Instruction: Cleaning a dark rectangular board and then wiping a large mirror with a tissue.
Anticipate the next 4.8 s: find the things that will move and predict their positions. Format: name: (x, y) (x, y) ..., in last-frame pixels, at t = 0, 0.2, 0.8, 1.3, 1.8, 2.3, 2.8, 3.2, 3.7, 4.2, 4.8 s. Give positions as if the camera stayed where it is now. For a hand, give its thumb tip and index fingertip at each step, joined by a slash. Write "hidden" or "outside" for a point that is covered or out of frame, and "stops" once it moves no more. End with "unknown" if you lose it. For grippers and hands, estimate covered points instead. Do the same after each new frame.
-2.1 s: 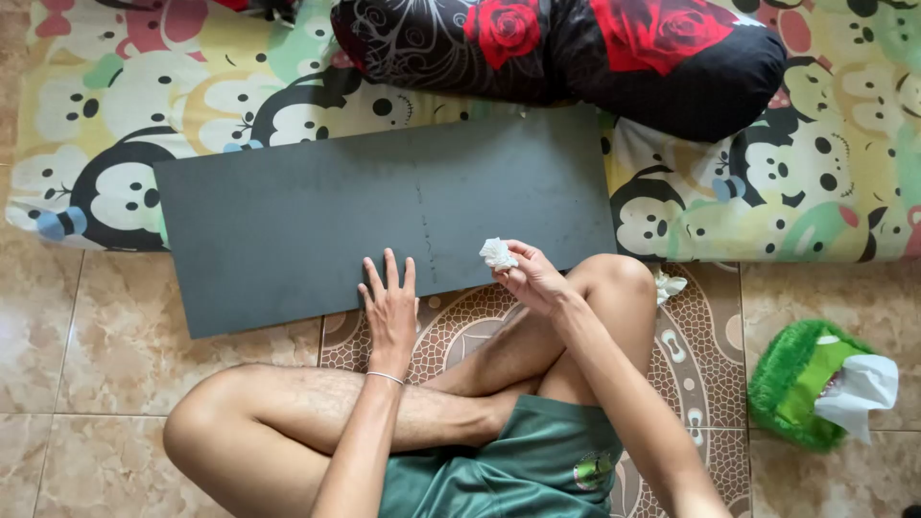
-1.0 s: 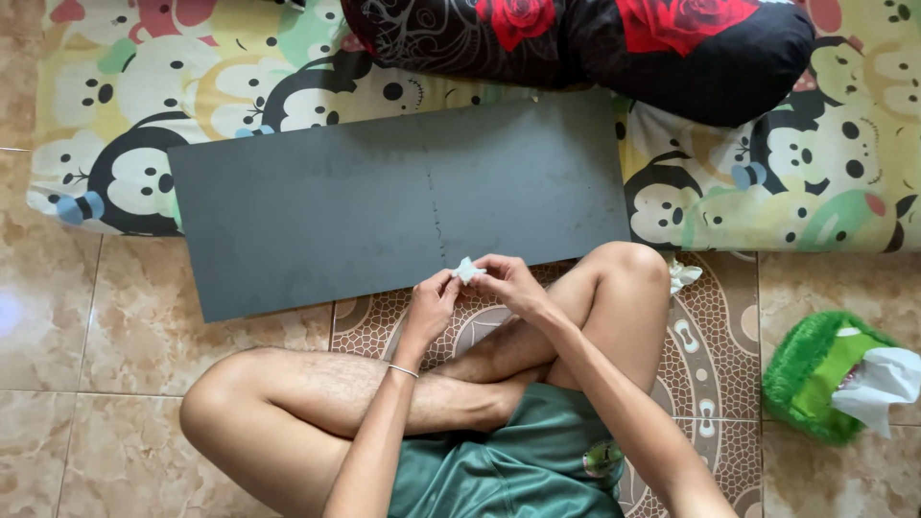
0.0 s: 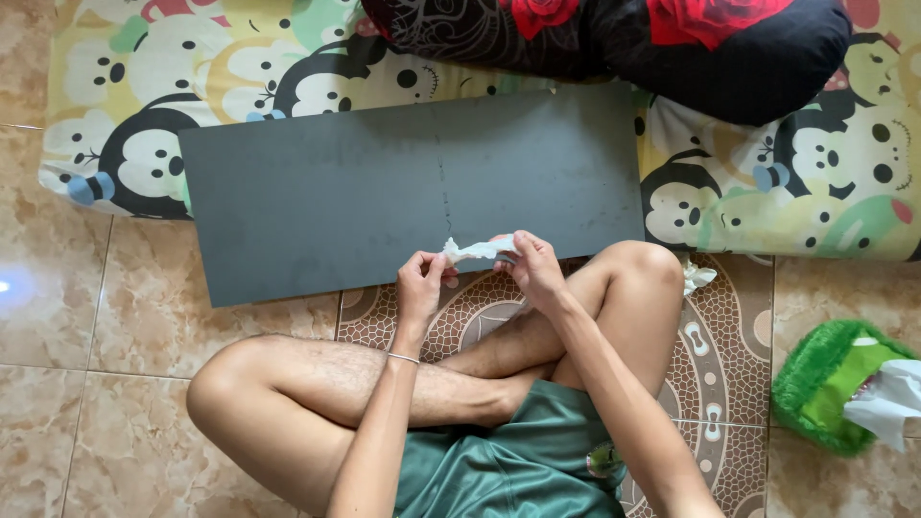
crumpled white tissue: (479, 250) (491, 251) (473, 260) (461, 253) (471, 262) (472, 261) (556, 150) (525, 176) (515, 164) (463, 217) (582, 139)
dark gray rectangular board: (417, 191) (417, 191) (417, 191) (417, 191) (417, 191) (417, 191) (417, 191) (397, 201) stops
left hand: (443, 254)/(448, 261) (445, 255)/(452, 257) (462, 263)/(461, 266) (443, 259)/(438, 240) (461, 265)/(460, 262) (457, 261)/(447, 269) (394, 261)/(389, 249) (354, 286)/(334, 291) (360, 290)/(370, 286) (365, 290)/(375, 285) (368, 293)/(373, 288)
right hand: (514, 234)/(499, 242) (530, 223)/(515, 234) (464, 273)/(461, 263) (488, 246)/(488, 228) (482, 248)/(467, 242) (488, 250)/(481, 239) (564, 155)/(564, 131) (497, 221)/(516, 176) (486, 204)/(511, 160) (467, 287)/(452, 236) (532, 172)/(563, 134)

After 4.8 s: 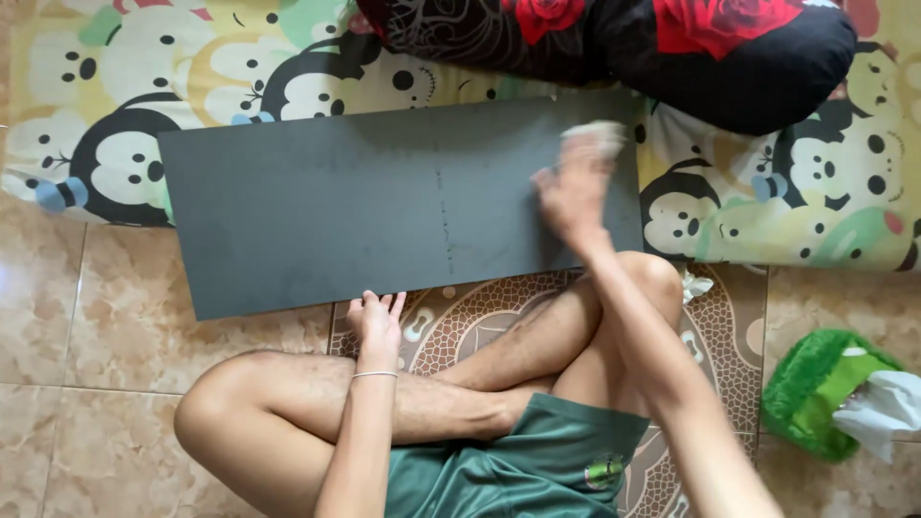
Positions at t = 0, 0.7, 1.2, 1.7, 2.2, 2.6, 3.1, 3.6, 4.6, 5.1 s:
crumpled white tissue: (594, 140) (450, 164) (340, 252) (381, 205) (454, 136) (418, 285) (503, 151) (474, 165) (334, 261) (291, 250)
right hand: (541, 172)/(574, 134) (438, 206)/(439, 163) (374, 279)/(337, 263) (390, 243)/(374, 225) (449, 141)/(443, 137) (420, 300)/(413, 293) (497, 157)/(495, 156) (492, 179)/(480, 167) (356, 275)/(338, 268) (308, 261)/(290, 260)

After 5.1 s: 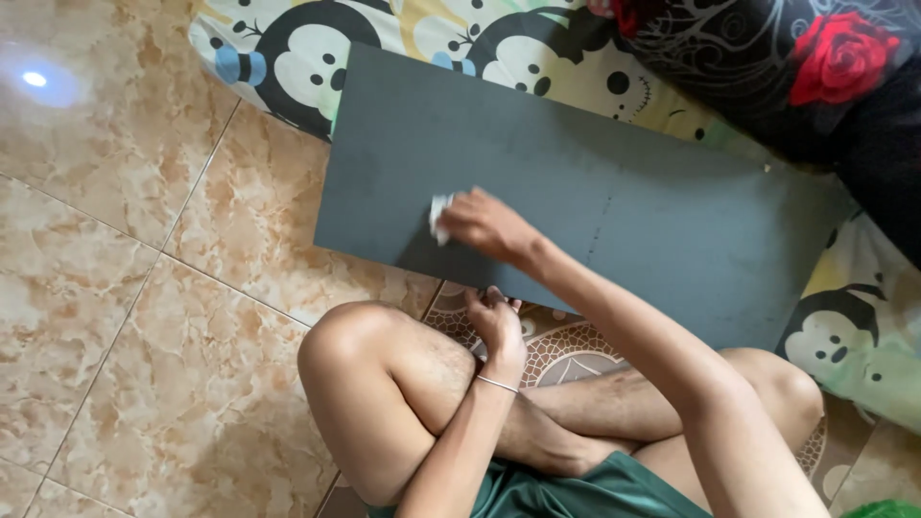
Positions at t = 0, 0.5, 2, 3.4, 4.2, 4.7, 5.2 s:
crumpled white tissue: (442, 217) (428, 225) (585, 290) (682, 302) (674, 304) (736, 287) (610, 296)
dark gray rectangular board: (568, 204) (573, 205) (566, 215) (554, 212) (551, 213) (556, 216) (569, 215)
right hand: (452, 235)/(437, 227) (443, 242)/(428, 232) (595, 289)/(591, 295) (697, 307)/(696, 305) (678, 315)/(674, 314) (754, 295)/(742, 296) (626, 302)/(620, 305)

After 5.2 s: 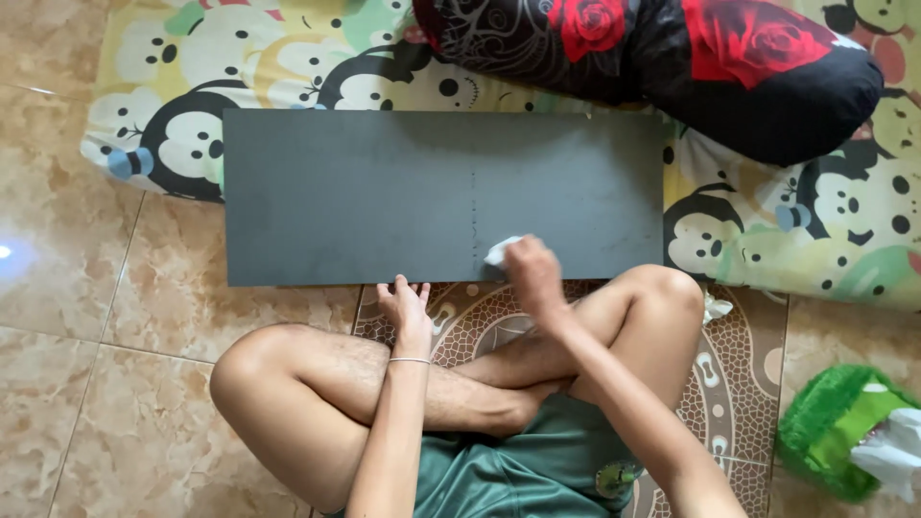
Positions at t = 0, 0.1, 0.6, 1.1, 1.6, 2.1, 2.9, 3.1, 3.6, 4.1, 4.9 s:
crumpled white tissue: (502, 252) (537, 233) (483, 238) (433, 234) (359, 265) (341, 250) (270, 226) (324, 164) (499, 207) (436, 261) (431, 240)
dark gray rectangular board: (445, 196) (442, 197) (442, 195) (444, 194) (446, 196) (450, 185) (455, 178) (451, 181) (445, 190) (453, 197) (457, 203)
right hand: (517, 252)/(513, 257) (549, 235)/(547, 234) (491, 237)/(489, 239) (443, 243)/(439, 237) (374, 274)/(359, 263) (357, 261)/(339, 252) (292, 231)/(276, 220) (342, 173)/(331, 161) (510, 214)/(506, 211) (446, 268)/(444, 263) (451, 258)/(437, 241)

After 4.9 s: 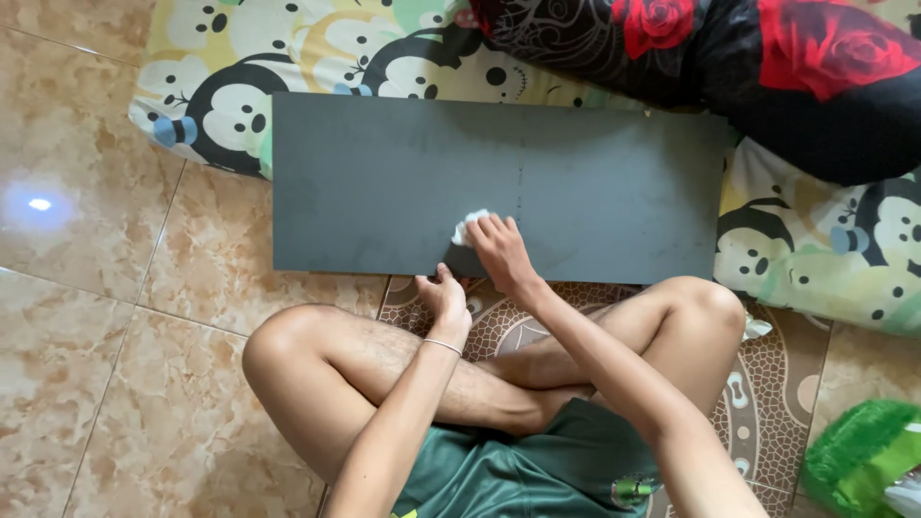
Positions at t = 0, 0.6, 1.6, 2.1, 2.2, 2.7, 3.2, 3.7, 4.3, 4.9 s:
crumpled white tissue: (469, 227) (516, 181) (455, 211) (570, 194) (550, 170) (517, 234) (505, 199) (559, 192) (494, 253) (558, 229)
dark gray rectangular board: (497, 191) (493, 189) (491, 184) (485, 180) (488, 179) (485, 175) stops
left hand: (441, 264)/(425, 262) (441, 265)/(431, 262) (440, 260)/(426, 255) (437, 253)/(433, 250) (437, 253)/(438, 252) (433, 255)/(444, 254) (438, 255)/(449, 260) stops
right hand: (487, 248)/(475, 229) (523, 181)/(524, 183) (470, 214)/(471, 213) (576, 200)/(575, 200) (571, 173)/(565, 176) (531, 236)/(527, 239) (519, 207)/(511, 206) (562, 190)/(565, 201) (501, 262)/(498, 253) (575, 238)/(569, 232)

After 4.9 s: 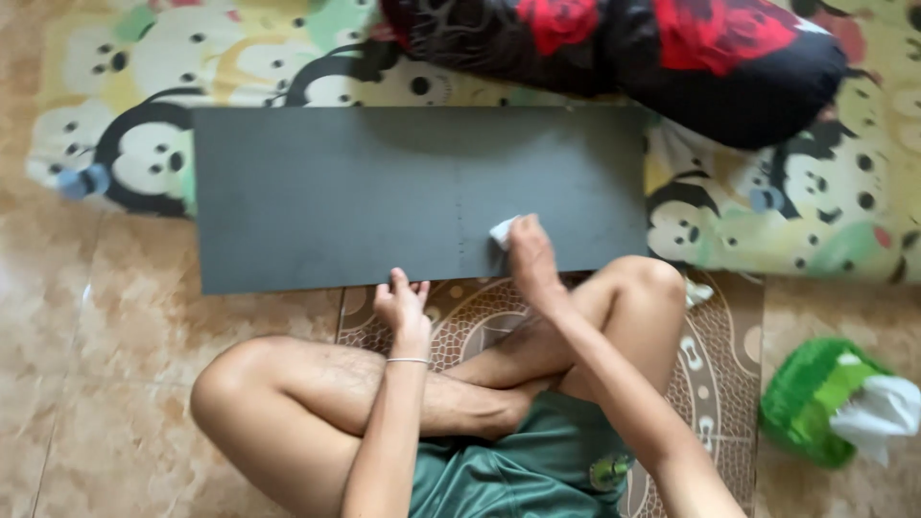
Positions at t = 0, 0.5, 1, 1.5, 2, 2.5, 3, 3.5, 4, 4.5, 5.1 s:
crumpled white tissue: (505, 232) (612, 223) (607, 173) (429, 272) (406, 244) (335, 174) (292, 255) (443, 266) (445, 238) (466, 266) (507, 254)
left hand: (397, 272)/(408, 277) (399, 271)/(409, 278) (402, 269)/(413, 275) (390, 267)/(397, 273) (397, 266)/(400, 267) (399, 266)/(403, 270) (403, 274)/(399, 269) (396, 267)/(391, 263) (398, 268)/(401, 270) stops
right hand: (523, 238)/(516, 233) (623, 225)/(619, 227) (609, 168)/(614, 172) (437, 281)/(437, 271) (423, 254)/(399, 243) (346, 186)/(336, 176) (311, 268)/(290, 262) (452, 271)/(440, 264) (466, 234)/(468, 246) (491, 258)/(479, 248) (522, 245)/(504, 239)

